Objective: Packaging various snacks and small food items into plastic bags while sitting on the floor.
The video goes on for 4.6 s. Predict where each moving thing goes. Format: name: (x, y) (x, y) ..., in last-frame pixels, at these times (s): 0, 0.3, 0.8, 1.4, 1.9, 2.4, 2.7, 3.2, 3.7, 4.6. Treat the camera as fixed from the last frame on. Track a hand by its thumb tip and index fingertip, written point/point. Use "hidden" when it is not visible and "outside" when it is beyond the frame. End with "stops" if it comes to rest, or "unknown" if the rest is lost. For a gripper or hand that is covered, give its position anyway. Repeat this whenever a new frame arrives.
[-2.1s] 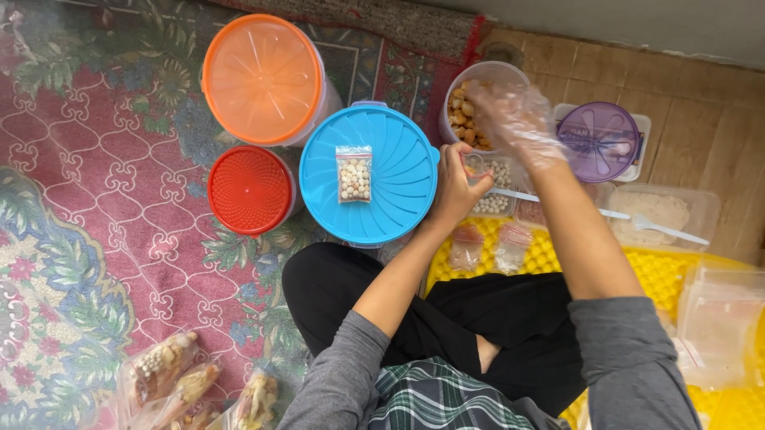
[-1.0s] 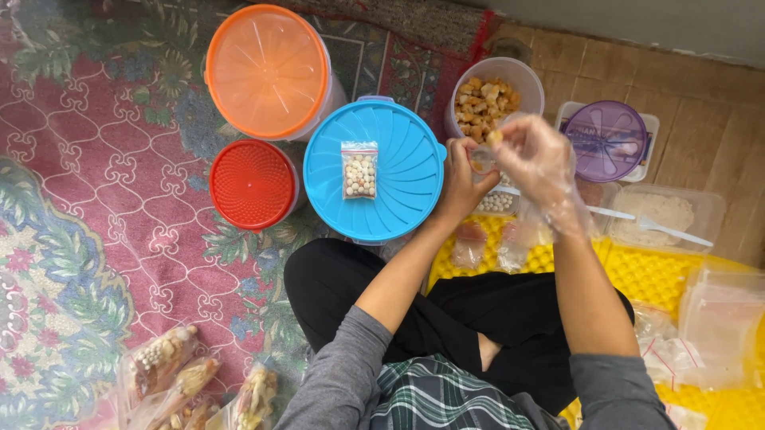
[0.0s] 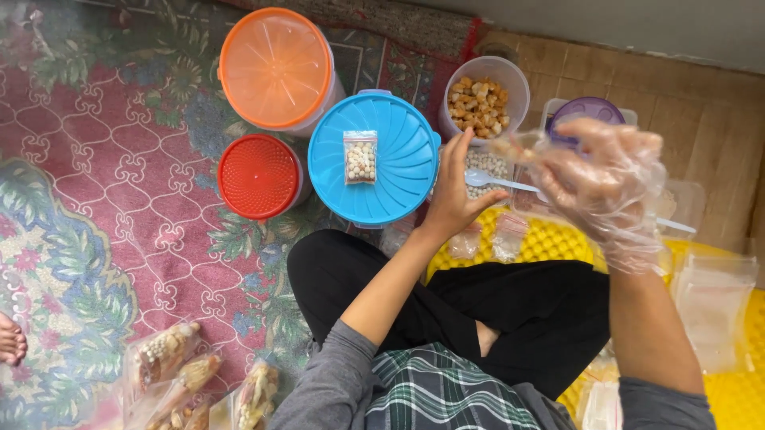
small zip bag of golden snacks: (520, 150) (512, 190) (487, 230) (477, 300) (480, 308) (475, 311) (471, 316) (459, 321) (408, 169) (405, 168)
left hand: (507, 194)/(471, 132) (512, 213)/(501, 155) (492, 245)/(479, 251) (481, 321)/(480, 312) (488, 335)/(488, 325) (480, 343)/(474, 338) (478, 353)/(470, 353) (459, 338)/(453, 341) (386, 154)/(386, 158) (297, 231)/(304, 224)
right hand: (538, 149)/(545, 146) (555, 199)/(557, 204) (558, 247)/(560, 219) (492, 327)/(500, 324) (487, 336)/(494, 335) (484, 337)/(493, 336) (478, 347)/(484, 345) (480, 341)/(490, 342) (583, 321)/(586, 292) (600, 159)/(622, 162)

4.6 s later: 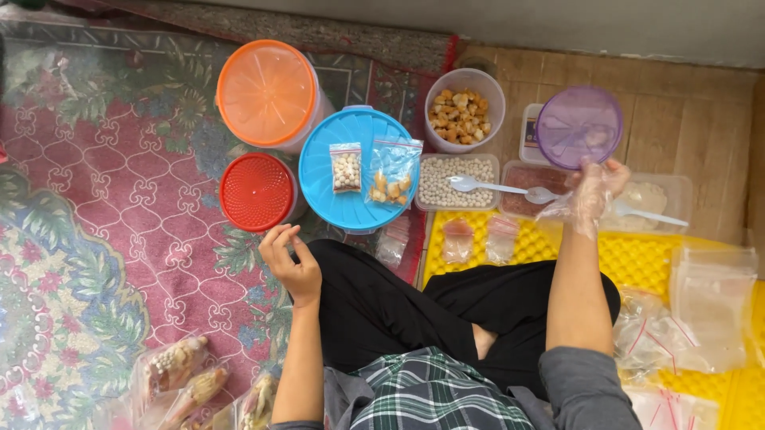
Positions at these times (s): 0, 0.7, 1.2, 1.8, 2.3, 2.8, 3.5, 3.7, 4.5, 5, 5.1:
round purple lid: (578, 128) (465, 106) (466, 103) (463, 110) stops
large clear plastic bag: hidden hidden hidden hidden hidden hidden hidden hidden (638, 350) (501, 304) (499, 312)
left hand: (292, 234)/(298, 227) (288, 231)/(297, 226) (289, 230)/(299, 227) (320, 268)/(336, 266) (436, 297)/(450, 297) (438, 296)/(450, 297) (432, 287)/(446, 290) (430, 289)/(443, 292) (578, 381)/(575, 294) (456, 312)/(459, 303) (463, 335)/(466, 332)
right hand: (587, 158)/(609, 161) (469, 134)/(484, 108) (457, 135)/(458, 114) (599, 279)/(603, 265) outside outside (724, 380)/(738, 377) (694, 360)/(696, 353) (588, 392)/(587, 387) (517, 355)/(522, 336) (505, 331)/(506, 314)

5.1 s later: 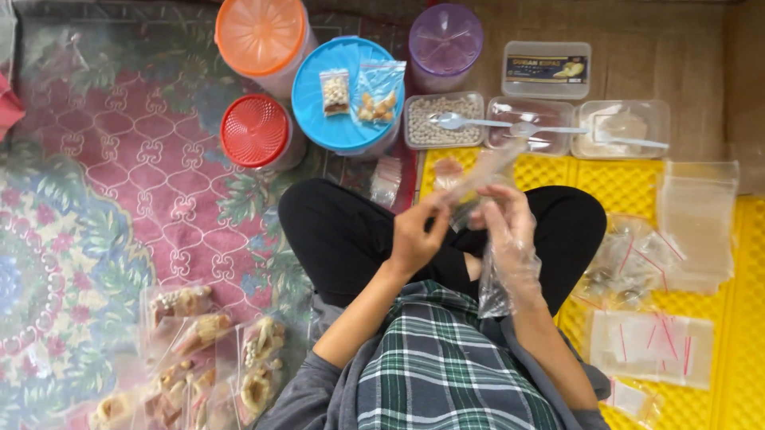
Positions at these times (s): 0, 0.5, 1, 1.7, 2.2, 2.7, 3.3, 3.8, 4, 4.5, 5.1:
large clear plastic bag: (480, 182) (440, 199) (436, 203) (440, 167) (435, 181) (501, 213) (462, 230) (444, 240) (447, 235) (436, 217) (423, 196)
left hand: (449, 207)/(451, 201) (432, 221)/(433, 196) (429, 214)/(437, 200) (434, 207)/(428, 212) (459, 226)/(452, 226) (494, 288)/(488, 288) (421, 227)/(410, 187) (419, 201)/(420, 181) (444, 221)/(428, 191) (421, 209)/(416, 185) (421, 199)/(418, 183)
right hand: (488, 203)/(489, 187) (439, 219)/(443, 208) (443, 219)/(445, 210) (466, 194)/(477, 223) (457, 222)/(454, 198) (518, 154)/(507, 164) (433, 196)/(422, 201) (411, 219)/(404, 220) (418, 230)/(412, 228) (471, 276)/(466, 268) (426, 258)/(423, 245)

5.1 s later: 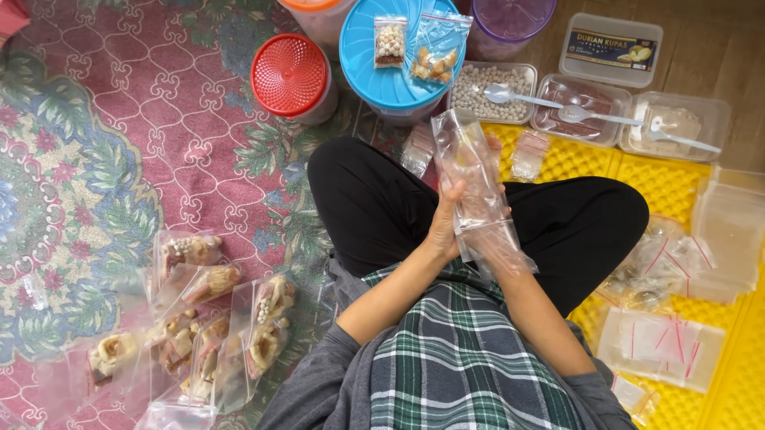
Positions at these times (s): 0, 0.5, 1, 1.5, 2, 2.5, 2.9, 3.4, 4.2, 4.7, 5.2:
large clear plastic bag: (470, 177) (462, 176) (490, 154) (507, 126) (508, 120) (509, 119) (537, 105) (526, 99) (540, 96) (545, 88) (545, 103)
rectangular lid with durian label: (611, 49) (611, 49) (611, 49) (618, 39) (619, 36) (681, 45) (687, 108) (683, 116) (675, 125) (675, 76) (612, 56)
left hand: (474, 180)/(466, 163) (460, 168)/(453, 164) (458, 129)/(488, 129) (469, 105)/(500, 108) (470, 97)/(498, 104) (474, 96)/(502, 103) (494, 87)/(521, 94) (495, 70)/(509, 100) (511, 68)/(525, 93) (513, 69)/(532, 83) (505, 80)/(527, 92)
right hand: (460, 241)/(459, 227) (465, 236)/(463, 220) (625, 131)/(624, 127) (602, 75)/(604, 76) (605, 65)/(616, 66) (654, 67)/(664, 76) (639, 107)/(651, 107) (592, 46)/(598, 50) (653, 160)/(675, 145) (689, 105)/(685, 112) (690, 78)/(688, 79)

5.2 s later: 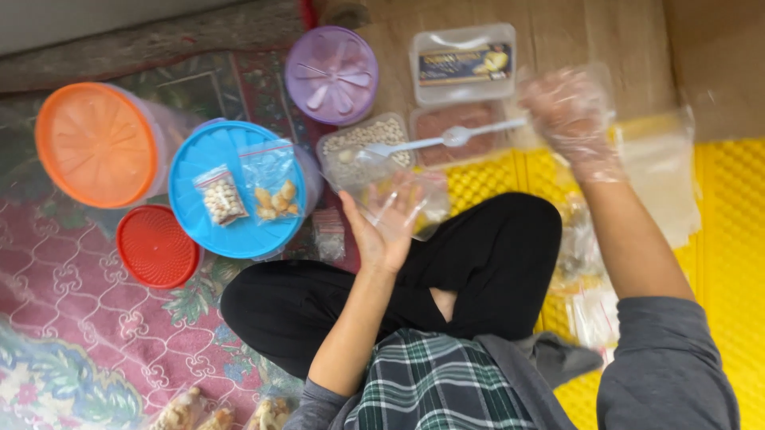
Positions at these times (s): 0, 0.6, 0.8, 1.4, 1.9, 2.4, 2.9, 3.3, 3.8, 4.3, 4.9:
large clear plastic bag: (394, 195) (412, 233) (415, 245) (411, 254) (388, 253) (393, 284) (420, 294) (421, 317) (408, 312) (309, 328) (181, 350)
round beige snack ball: (347, 156) (380, 199) (379, 213) (361, 223) (338, 204) (362, 209) hidden hidden hidden hidden hidden
small zip bag of grayish food: hidden hidden (604, 231) (598, 290) (456, 324) (383, 307) (390, 276) (383, 289) (371, 290) (243, 302) (133, 357)
left hand: (342, 194)/(373, 190) (368, 234)/(402, 231) (372, 245)/(404, 241) (360, 249)/(395, 243) (359, 264)/(394, 227) (393, 275)/(421, 251) (352, 275)/(385, 244) (340, 271)/(382, 242) (332, 266)/(373, 244) (185, 327)/(208, 274) (83, 421)/(96, 333)
right hand: (535, 88)/(532, 91) (611, 251)/(618, 243) (576, 248)/(596, 242) (609, 315)/(617, 288) (484, 353)/(472, 329) (404, 359)/(398, 314) (404, 302)/(395, 273) (388, 321)/(375, 290) (389, 340)/(390, 302) outside (267, 254)/(298, 241)

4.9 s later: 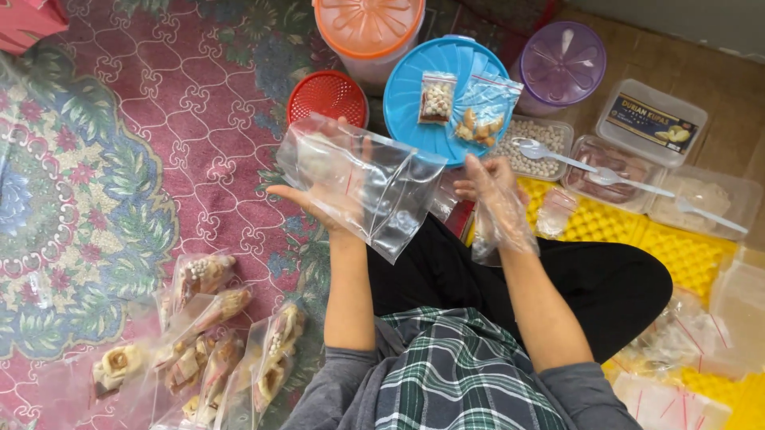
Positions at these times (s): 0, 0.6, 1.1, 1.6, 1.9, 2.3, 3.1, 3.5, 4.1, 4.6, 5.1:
small zip bag of golden snacks: (485, 112) (485, 112) (485, 112) (485, 112) (488, 105) (486, 107) (589, 57) (556, 82) stops
large clear plastic bag: (362, 185) (360, 181) (381, 176) (385, 179) (383, 178) (369, 181) (370, 178) (360, 154) (378, 142) (412, 148) (447, 164)
small zip bag of grayish food: (325, 165) (331, 159) (349, 146) (355, 146) (354, 145) (337, 153) (336, 148) (330, 129) (346, 131) (369, 126) (401, 132)
round blue lid: (447, 102) (447, 102) (447, 97) (446, 98) (452, 87) (453, 83) (603, 20) (565, 54) stops
small zip bag of white balls: (436, 99) (436, 99) (436, 99) (436, 99) (440, 90) (438, 87) (601, 9) (562, 43) stops
large pale cracker: hidden hidden hidden hidden hidden hidden hidden hidden (463, 92) (487, 173) (429, 132)
left hand: (268, 186)/(305, 128) (284, 170)/(314, 126) (302, 156)/(342, 119) (309, 156)/(343, 125) (309, 157)/(348, 123) (292, 165)/(337, 125) (290, 159)/(336, 121) (285, 137)/(331, 101) (302, 128)/(338, 106) (331, 130)/(370, 100) (368, 130)/(426, 99)
right hand: (470, 154)/(479, 165) (540, 122)/(545, 110) (472, 45)/(489, 50) (484, 43)/(495, 49) (495, 35)/(499, 37) (497, 37)/(495, 29) (666, 35)/(672, 26) (635, 51)/(667, 40) (478, 95)/(481, 88) (506, 193)/(504, 197) (471, 178)/(448, 151)

